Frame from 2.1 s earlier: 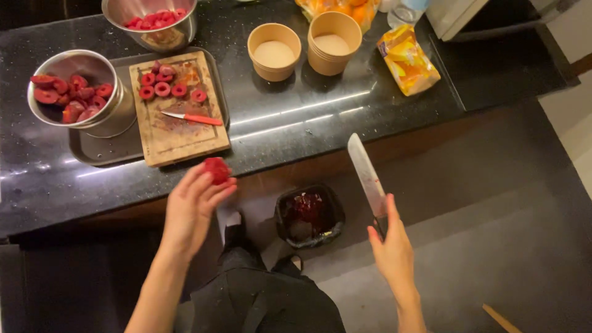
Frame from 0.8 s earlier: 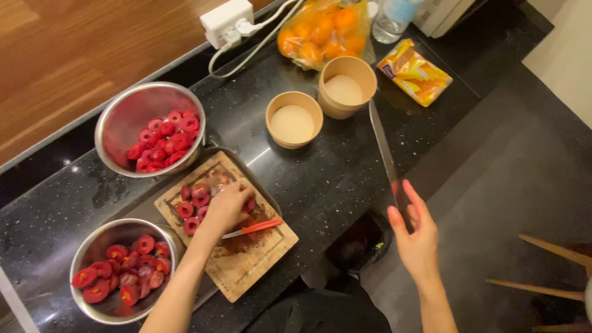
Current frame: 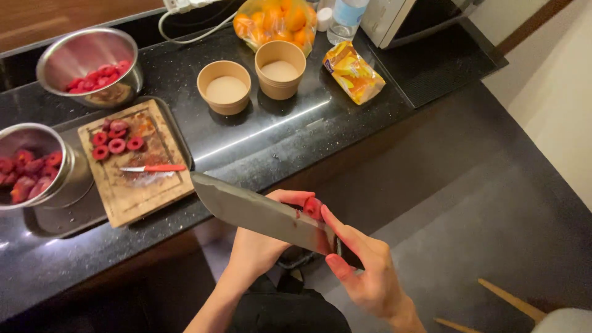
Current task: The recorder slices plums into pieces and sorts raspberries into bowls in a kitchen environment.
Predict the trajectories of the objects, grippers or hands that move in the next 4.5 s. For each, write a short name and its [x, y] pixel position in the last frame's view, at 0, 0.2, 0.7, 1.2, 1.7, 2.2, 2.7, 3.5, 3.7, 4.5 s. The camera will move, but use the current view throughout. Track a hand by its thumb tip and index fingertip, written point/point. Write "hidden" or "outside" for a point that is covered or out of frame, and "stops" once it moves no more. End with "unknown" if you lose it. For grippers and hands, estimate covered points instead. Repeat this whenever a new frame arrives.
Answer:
large kitchen knife: [273, 218] [279, 222] [280, 217] [280, 218] [279, 222] [276, 230] [279, 226] [266, 229] [260, 223] [234, 222]
red plum half: [313, 208] [316, 217] [311, 221] [313, 224] [314, 226] [310, 233] [311, 230] [302, 229] [295, 230] [263, 204]
left hand: [311, 230]/[307, 197] [321, 238]/[308, 208] [313, 242]/[306, 215] [309, 246]/[306, 220] [313, 260]/[314, 215] [304, 262]/[308, 224] [307, 262]/[313, 217] [294, 258]/[299, 223] [291, 257]/[293, 223] [273, 224]/[260, 192]
right hand: [326, 255]/[329, 209] [330, 261]/[335, 216] [327, 261]/[327, 222] [333, 262]/[327, 225] [332, 266]/[330, 222] [333, 274]/[328, 230] [332, 270]/[329, 228] [322, 271]/[317, 222] [320, 262]/[311, 222] [300, 232]/[278, 196]

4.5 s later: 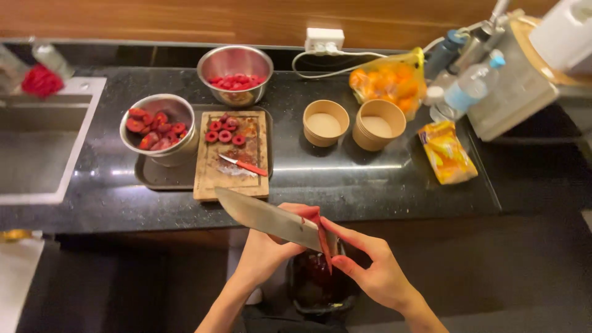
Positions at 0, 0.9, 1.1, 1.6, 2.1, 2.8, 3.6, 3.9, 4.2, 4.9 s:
large kitchen knife: [280, 224] [301, 220] [297, 221] [299, 248] [297, 259] [300, 271] [307, 296] [307, 282] [305, 274] [300, 259]
red plum half: [313, 220] [328, 218] [329, 221] [326, 224] [328, 232] [333, 238] [342, 242] [342, 241] [339, 240] [335, 238]
left hand: [312, 242]/[313, 209] [331, 241]/[320, 214] [332, 243]/[323, 218] [333, 246]/[321, 217] [327, 252]/[324, 225] [337, 262]/[328, 231] [341, 264]/[332, 230] [341, 260]/[333, 233] [346, 263]/[331, 233] [341, 265]/[329, 240]
right hand: [332, 261]/[326, 220] [357, 247]/[338, 215] [358, 244]/[339, 218] [360, 258]/[341, 217] [362, 263]/[340, 229] [370, 266]/[344, 233] [372, 287]/[356, 239] [376, 284]/[355, 238] [372, 279]/[352, 237] [371, 273]/[349, 236]

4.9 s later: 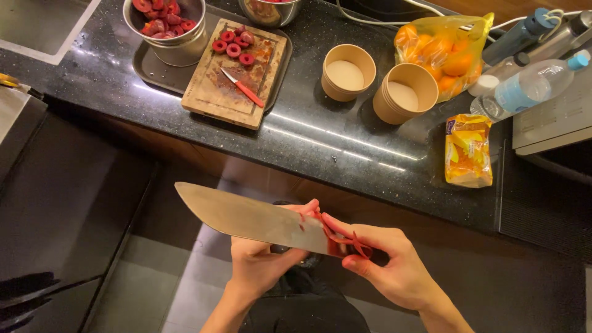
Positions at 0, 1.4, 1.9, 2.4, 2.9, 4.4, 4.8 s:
large kitchen knife: [270, 224] [275, 247] [270, 246] [272, 228] [289, 224] [282, 207] [281, 204]
red plum half: [313, 215] [323, 230] [324, 226] [326, 218] [331, 214] [335, 208] [332, 209]
left hand: [310, 245]/[304, 214] [321, 262]/[323, 215] [313, 246]/[318, 213] [320, 248]/[319, 205] [323, 231]/[331, 202] [326, 238]/[326, 198] [325, 237]/[318, 201]
right hand: [340, 264]/[330, 218] [341, 283]/[338, 228] [341, 277]/[338, 234] [336, 270]/[337, 221] [341, 271]/[347, 218] [344, 265]/[349, 217] [342, 260]/[346, 215]

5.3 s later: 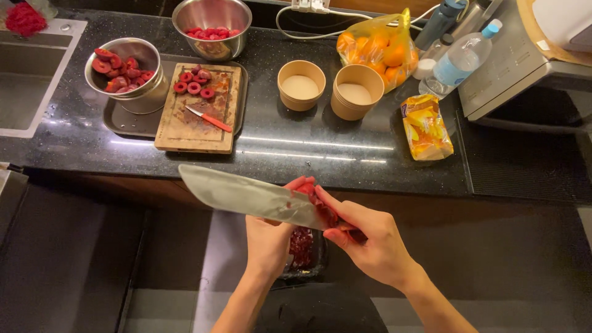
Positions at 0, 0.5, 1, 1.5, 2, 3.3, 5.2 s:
large kitchen knife: [265, 201] [311, 170] [293, 239] [300, 229] [308, 217] [264, 150] hidden
red plum half: [306, 191] [310, 201] [239, 205] [295, 199] [310, 194] hidden hidden
left hand: [306, 204]/[304, 179] [306, 210]/[304, 186] [234, 212]/[235, 194] [279, 201]/[340, 195] [314, 206]/[321, 177] [223, 63]/[215, 50] outside
right hand: [324, 236]/[322, 188] [345, 218]/[336, 189] [307, 245]/[308, 245] [287, 244]/[300, 214] [323, 232]/[316, 201] [250, 178]/[274, 163] [112, 117]/[103, 105]

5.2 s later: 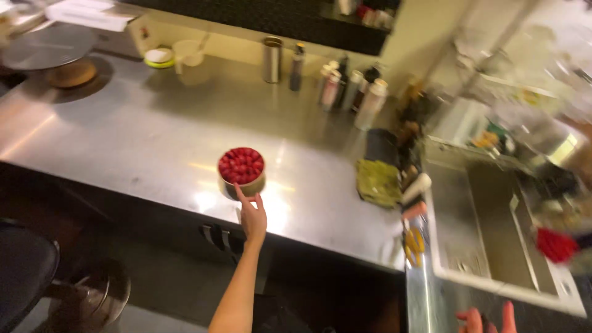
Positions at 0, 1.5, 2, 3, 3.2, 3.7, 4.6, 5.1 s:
large kitchen knife: hidden [378, 198] [368, 234] outside outside outside outside outside
left hand: [258, 195]/[233, 183] [304, 229]/[277, 216] [293, 250]/[274, 236] outside outside outside outside outside
right hand: [476, 313]/[490, 307] [380, 222]/[389, 199] [370, 234]/[384, 216] outside outside outside outside outside

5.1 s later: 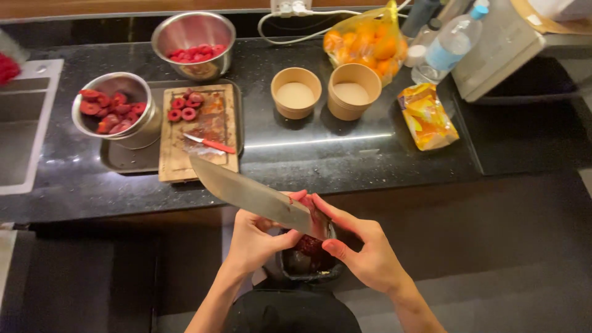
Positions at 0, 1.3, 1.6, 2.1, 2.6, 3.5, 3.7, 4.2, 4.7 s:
large kitchen knife: [264, 200] [251, 219] [240, 216] [227, 223] [251, 201] [249, 200] [253, 196] [256, 207] [257, 210]
red plum half: [306, 202] [285, 212] [267, 216] [258, 212] [279, 199] [282, 182] [286, 183] [290, 190] [289, 193]
left hand: [299, 231]/[301, 197] [283, 243]/[290, 206] [266, 247]/[278, 211] [264, 245]/[268, 206] [281, 230]/[282, 197] [285, 220]/[287, 182] [288, 219]/[291, 180] [292, 224]/[293, 188] [293, 221]/[294, 183]
right hand: [320, 244]/[317, 202] [311, 254]/[305, 212] [300, 255]/[295, 221] [279, 262]/[281, 215] [308, 235]/[300, 200] [314, 226]/[305, 188] [319, 224]/[307, 190] [320, 233]/[312, 193] [325, 238]/[315, 199]

